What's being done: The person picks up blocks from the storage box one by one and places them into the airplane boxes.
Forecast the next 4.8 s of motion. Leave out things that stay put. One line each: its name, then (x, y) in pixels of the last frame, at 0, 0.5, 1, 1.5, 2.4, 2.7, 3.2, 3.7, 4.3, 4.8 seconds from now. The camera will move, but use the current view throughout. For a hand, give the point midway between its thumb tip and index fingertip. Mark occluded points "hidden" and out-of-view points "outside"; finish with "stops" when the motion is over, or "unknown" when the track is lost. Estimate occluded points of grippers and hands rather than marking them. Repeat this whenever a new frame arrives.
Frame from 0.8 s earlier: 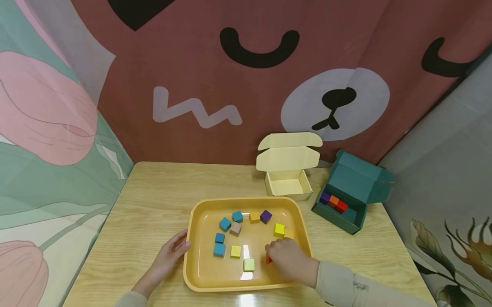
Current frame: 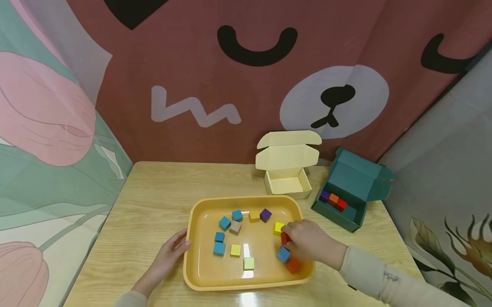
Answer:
red block: (285, 238) (299, 231) (315, 219) (331, 208) (348, 204) (349, 207) (348, 210) (348, 208) hidden hidden
right hand: (288, 242) (301, 234) (315, 222) (330, 212) (349, 208) (350, 211) (354, 213) (355, 211) stops

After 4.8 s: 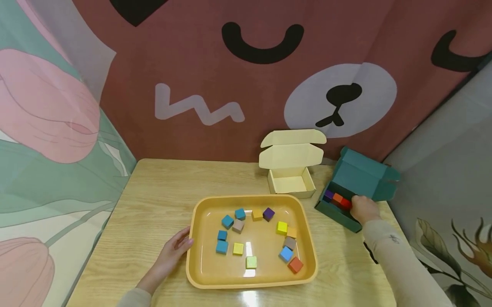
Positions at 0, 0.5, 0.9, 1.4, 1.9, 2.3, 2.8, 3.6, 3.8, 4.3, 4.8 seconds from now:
right hand: (358, 209) (357, 209) (358, 207) (351, 203) (343, 204) (328, 211) (309, 226) (290, 251) (287, 254) stops

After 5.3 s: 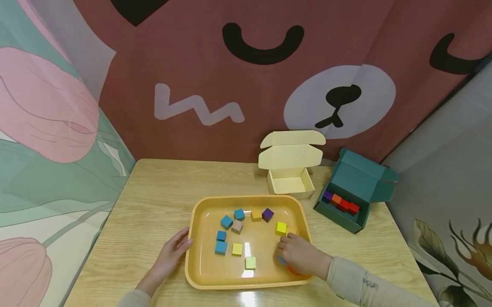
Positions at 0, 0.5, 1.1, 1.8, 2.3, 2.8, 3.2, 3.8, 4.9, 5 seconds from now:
light blue block: (281, 260) (281, 260) (280, 255) (294, 236) (307, 223) (322, 210) (333, 204) (335, 200) (326, 199) (326, 198)
right hand: (284, 258) (285, 259) (283, 258) (296, 240) (310, 226) (325, 213) (332, 205) (334, 200) (328, 202) (328, 202)

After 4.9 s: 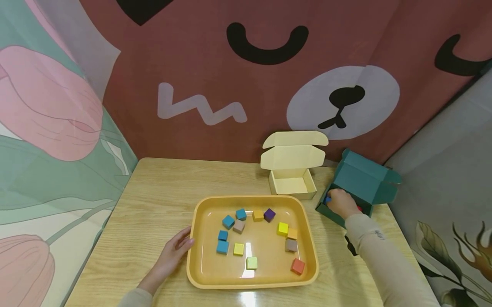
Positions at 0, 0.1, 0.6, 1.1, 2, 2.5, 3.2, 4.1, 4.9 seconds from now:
right hand: (330, 203) (330, 203) (330, 199) (332, 199) (309, 200) (291, 211) (282, 226) (285, 228) (287, 227)

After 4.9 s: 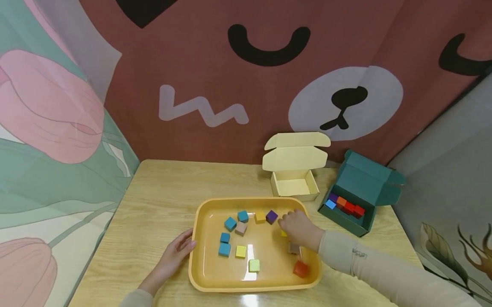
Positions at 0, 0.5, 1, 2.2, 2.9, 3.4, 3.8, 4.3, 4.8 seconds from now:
bright yellow block: (284, 233) (289, 228) (304, 223) (335, 212) (344, 208) (341, 207) (339, 207) stops
right hand: (289, 229) (296, 225) (310, 222) (339, 214) (346, 209) stops

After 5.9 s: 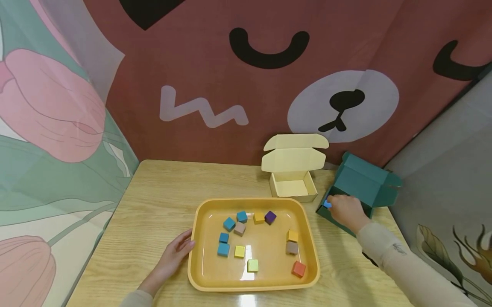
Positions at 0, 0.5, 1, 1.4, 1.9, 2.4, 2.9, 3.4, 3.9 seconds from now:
right hand: (331, 208) (323, 212) (307, 216) (297, 224) (295, 231) (293, 237) stops

